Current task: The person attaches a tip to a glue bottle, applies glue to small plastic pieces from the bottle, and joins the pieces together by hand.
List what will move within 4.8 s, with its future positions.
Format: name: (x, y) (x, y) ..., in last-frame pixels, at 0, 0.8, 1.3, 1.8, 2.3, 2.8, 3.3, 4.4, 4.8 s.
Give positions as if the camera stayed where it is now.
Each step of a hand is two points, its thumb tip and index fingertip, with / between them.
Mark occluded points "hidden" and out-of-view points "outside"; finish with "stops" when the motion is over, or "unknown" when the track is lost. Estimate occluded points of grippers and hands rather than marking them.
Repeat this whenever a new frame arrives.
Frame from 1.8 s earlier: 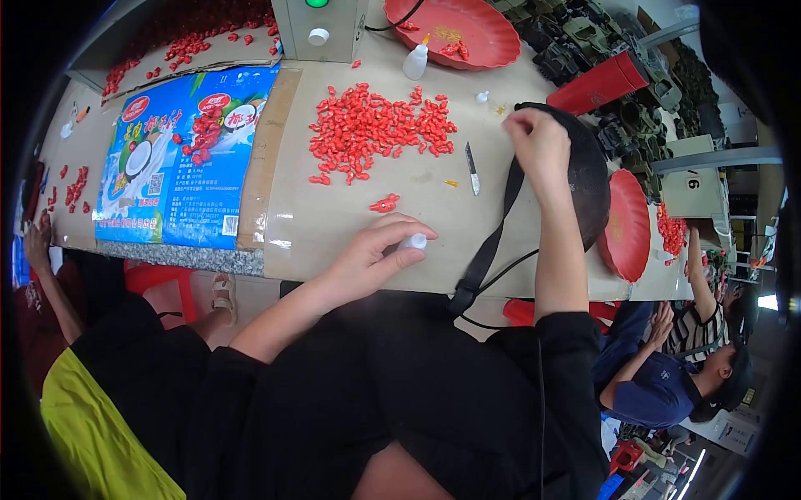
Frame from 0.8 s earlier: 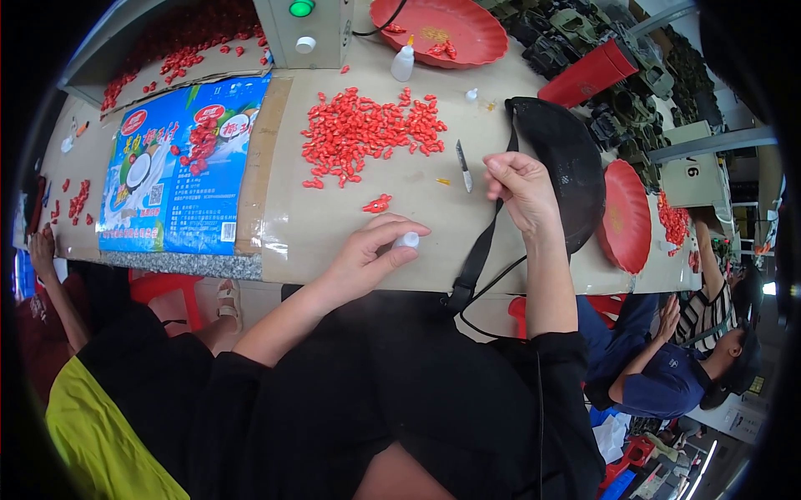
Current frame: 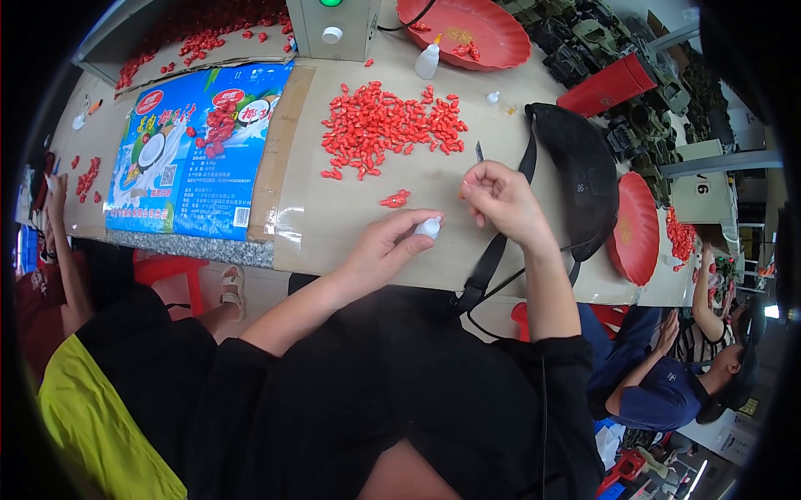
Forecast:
white glue bottle: (428, 229) (434, 228) (431, 230) (421, 238) (426, 252) (432, 224) (426, 249) (421, 222) (421, 218)
yellow glue applicator tip: (462, 194) (457, 209) (453, 213) (443, 214) (454, 221) (461, 206) (449, 214) (450, 204) (451, 199)
left hand: (433, 243)/(440, 221) (433, 232)/(445, 221) (427, 227)/(443, 220) (418, 216)/(443, 229) (413, 240)/(452, 260) (458, 243)/(458, 231) (413, 232)/(451, 254) (447, 242)/(450, 210) (450, 236)/(441, 213)
right hand: (464, 192)/(465, 192) (466, 208)/(461, 208) (460, 211)/(458, 211) (466, 216)/(452, 186) (454, 229)/(438, 221) (456, 210)/(448, 212) (464, 213)/(438, 200) (446, 212)/(433, 205) (445, 207)/(433, 199)

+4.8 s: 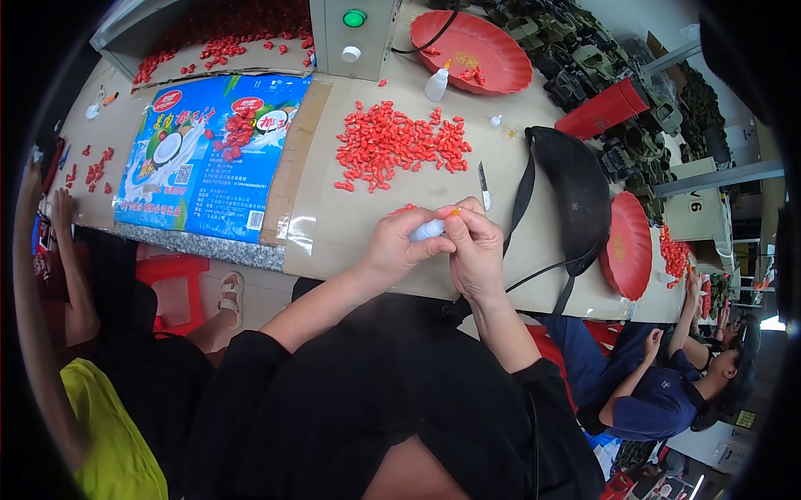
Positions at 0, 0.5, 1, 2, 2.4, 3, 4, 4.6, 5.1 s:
white glue bottle: (427, 230) (431, 220) (530, 197) (543, 216) (561, 206) (490, 180) (477, 185) (469, 196) (465, 198)
yellow glue applicator tip: (456, 212) (455, 201) (550, 186) (559, 194) (572, 176) (467, 173) (442, 196) (419, 200) (416, 198)
left hand: (453, 246)/(445, 226) (455, 238)/(450, 213) (543, 205)/(539, 186) (474, 58)/(467, 54) (451, 169)/(444, 164) (401, 212)/(406, 199) (404, 217)/(401, 191) stops
right hand: (450, 220)/(439, 212) (455, 216)/(446, 192) (516, 215)/(516, 185) (540, 224)/(536, 203) (566, 216)/(565, 197) (513, 173)/(497, 170) (495, 180)/(476, 170) (468, 197)/(470, 185) (460, 204)/(468, 187)

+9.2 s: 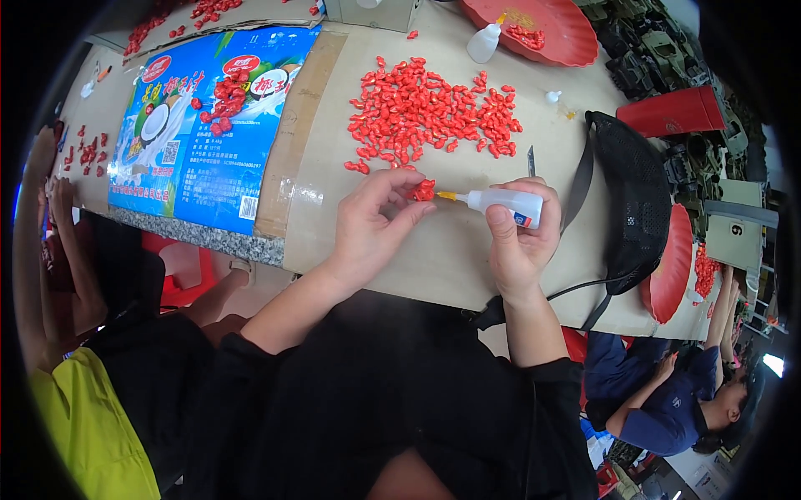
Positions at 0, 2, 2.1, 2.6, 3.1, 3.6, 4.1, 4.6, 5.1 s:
white glue bottle: (507, 206) (503, 200) (503, 200) (534, 179) (499, 152) (478, 148) (509, 179) (507, 202) (501, 220)
yellow glue applicator tip: (447, 195) (442, 199) (442, 199) (538, 130) (484, 144) (456, 144) (513, 164) (518, 185) (512, 205)
red plastic figure body: (423, 191) (423, 190) (424, 190) (424, 190) (424, 196) (426, 205) (424, 209) (422, 211) (435, 219)
small red plastic piece: hidden hidden hidden hidden hidden (441, 143) (465, 173) (461, 197) (454, 215)
left hand: (430, 209)/(418, 181) (429, 207)/(419, 181) (430, 208)/(419, 181) (426, 210)/(423, 180) (418, 207)/(422, 182) (415, 213)/(424, 196) (411, 211)/(426, 195) (409, 211)/(427, 199) (419, 222)/(433, 207)
right hand: (490, 211)/(512, 190) (497, 200)/(504, 185) (497, 199)/(504, 185) (540, 184)/(541, 152) (473, 149)/(473, 140) (459, 152)/(464, 138) (472, 179)/(476, 173) (467, 205)/(468, 191) (464, 218)/(463, 211)

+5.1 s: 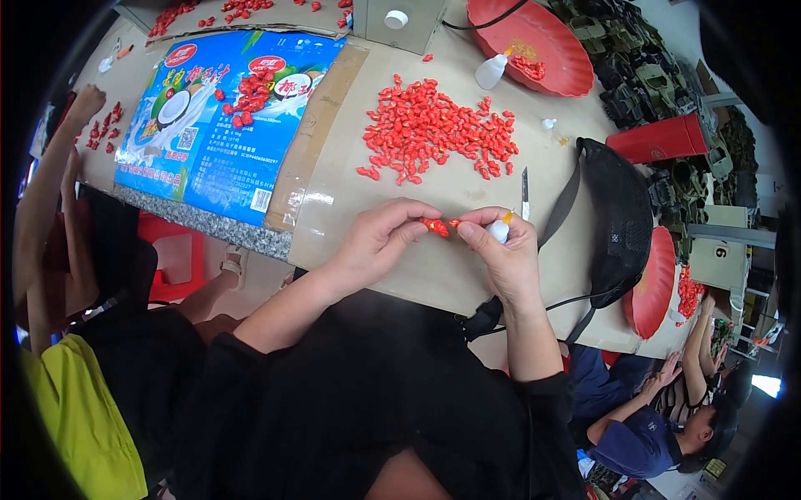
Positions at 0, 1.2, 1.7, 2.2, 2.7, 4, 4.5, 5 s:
white glue bottle: (497, 231) (487, 249) (478, 247) (478, 240) (474, 235) stops
yellow glue applicator tip: (508, 217) (487, 248) (481, 244) (481, 233) (479, 226) (475, 233) stops
right hand: (464, 227)/(463, 222) (450, 242)/(455, 237) (446, 237)/(448, 234) stops

